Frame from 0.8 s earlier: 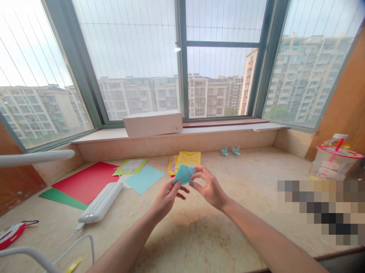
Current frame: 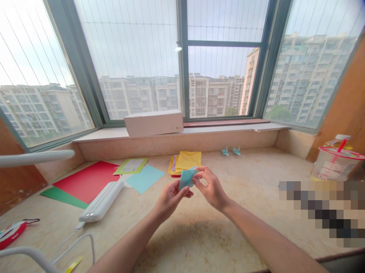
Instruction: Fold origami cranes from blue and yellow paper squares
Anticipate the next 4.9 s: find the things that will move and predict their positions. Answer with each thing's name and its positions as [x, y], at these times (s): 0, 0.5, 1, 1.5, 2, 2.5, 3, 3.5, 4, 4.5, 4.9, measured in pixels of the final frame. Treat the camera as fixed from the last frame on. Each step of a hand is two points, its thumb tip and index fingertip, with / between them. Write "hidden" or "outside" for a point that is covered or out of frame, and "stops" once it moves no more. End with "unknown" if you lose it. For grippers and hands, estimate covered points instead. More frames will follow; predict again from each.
partly folded light blue origami paper: [188, 178] [188, 179] [191, 191] [193, 191] [192, 184] [191, 179] [191, 179] [186, 178] [188, 180] [186, 184] [183, 182]
left hand: [190, 187]/[191, 185] [188, 184]/[192, 185] [191, 189]/[195, 194] [187, 184]/[192, 192] [187, 186]/[187, 194] [183, 182]/[186, 186] [185, 183]/[186, 188] [182, 181]/[184, 189] [188, 185]/[189, 189] [190, 184]/[189, 191] [182, 179]/[183, 187]
right hand: [194, 180]/[193, 180] [193, 179]/[193, 173] [194, 187]/[188, 188] [196, 185]/[190, 188] [193, 182]/[190, 177] [200, 170]/[195, 163] [192, 179]/[194, 172] [190, 180]/[194, 176] [190, 181]/[191, 180] [190, 180]/[190, 182] [191, 187]/[181, 180]

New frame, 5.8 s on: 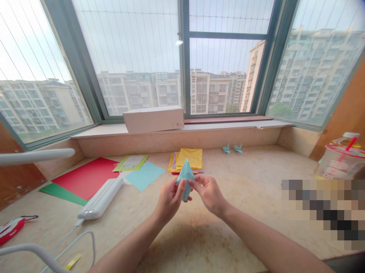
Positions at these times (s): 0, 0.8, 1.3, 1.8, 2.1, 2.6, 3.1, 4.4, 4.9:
partly folded light blue origami paper: [186, 177] [189, 182] [191, 188] [194, 186] [195, 184] [191, 179] [191, 176] [189, 178] [185, 180]
left hand: [187, 181]/[190, 186] [188, 181]/[188, 184] [192, 184]/[192, 189] [193, 183]/[192, 192] [191, 184]/[190, 193] [185, 180]/[184, 192] [185, 179]/[184, 193] [186, 179]/[186, 191] [187, 180]/[189, 189]
right hand: [188, 182]/[185, 184] [189, 180]/[186, 180] [193, 175]/[191, 177] [200, 168]/[201, 174] [203, 166]/[202, 174] [190, 180]/[187, 176] [189, 181]/[195, 165] [199, 179]/[186, 172] [187, 190]/[184, 178]

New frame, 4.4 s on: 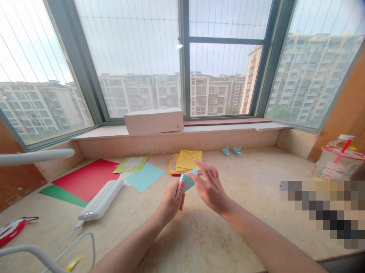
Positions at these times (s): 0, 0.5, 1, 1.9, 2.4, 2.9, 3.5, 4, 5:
partly folded light blue origami paper: [189, 180] [185, 181] [184, 183] [184, 181] [188, 184] [190, 186] [193, 186] [192, 189] [192, 192]
left hand: [185, 181]/[186, 192] [187, 181]/[188, 190] [185, 180]/[190, 186] [183, 177]/[191, 179] [189, 186]/[191, 181] [189, 183]/[189, 178] [192, 184]/[193, 174] [191, 181]/[196, 178] [195, 188]/[198, 186]
right hand: [199, 181]/[186, 174] [186, 192]/[183, 180] [187, 189]/[187, 184] [190, 183]/[192, 186] [197, 180]/[195, 179] [193, 181]/[192, 180] [197, 176]/[195, 172] [195, 179]/[195, 174] [195, 180]/[192, 175]

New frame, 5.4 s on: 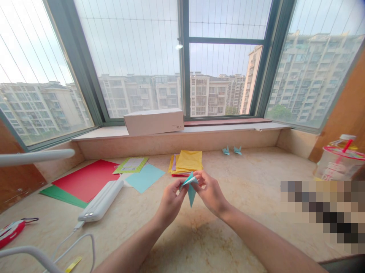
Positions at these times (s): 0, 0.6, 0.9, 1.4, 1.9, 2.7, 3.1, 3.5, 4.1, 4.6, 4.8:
partly folded light blue origami paper: [190, 187] [187, 184] [185, 180] [185, 181] [191, 189] [193, 191] [190, 185] [193, 190] [192, 183] [190, 182] [187, 181]
left hand: [190, 184]/[193, 182] [188, 182]/[190, 180] [187, 182]/[187, 187] [178, 175]/[180, 176] [189, 184]/[187, 184] [184, 181]/[188, 187] [181, 178]/[182, 183] [185, 183]/[185, 189] [186, 182]/[186, 182] [181, 177]/[182, 176] [185, 180]/[185, 183]
right hand: [192, 181]/[191, 177] [194, 183]/[191, 178] [190, 187]/[187, 179] [191, 184]/[187, 180] [189, 187]/[187, 184] [189, 190]/[190, 189] [189, 191]/[188, 190] [191, 186]/[192, 189] [193, 185]/[192, 186] [191, 185]/[190, 188] [188, 184]/[186, 186]

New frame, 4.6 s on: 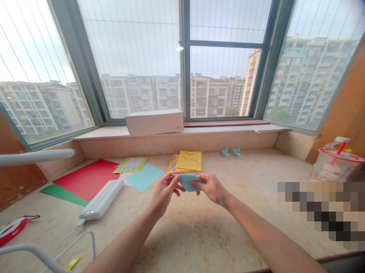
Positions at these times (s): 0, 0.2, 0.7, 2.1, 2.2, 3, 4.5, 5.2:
partly folded light blue origami paper: [189, 182] [186, 181] [187, 187] [192, 201] stops
left hand: [181, 176]/[182, 176] [185, 179]/[185, 182] [190, 186]/[191, 188] unknown
right hand: [191, 184]/[190, 187] [187, 184]/[186, 186] [189, 183]/[187, 178] [192, 201]/[192, 203] [193, 202]/[192, 205] [194, 200]/[194, 202] [192, 195]/[190, 195] [192, 194]/[190, 196]

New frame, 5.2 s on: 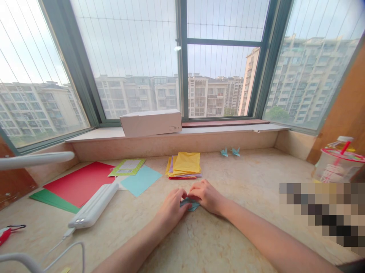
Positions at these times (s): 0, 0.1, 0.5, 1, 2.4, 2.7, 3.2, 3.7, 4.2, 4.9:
right hand: [190, 198]/[188, 200] [191, 198]/[188, 201] [189, 199]/[187, 199] [191, 201]/[190, 203] [196, 207]/[191, 210] [196, 202]/[192, 204] [197, 202]/[189, 201] [194, 207]/[189, 197] [193, 208]/[185, 199] [193, 213]/[190, 212]

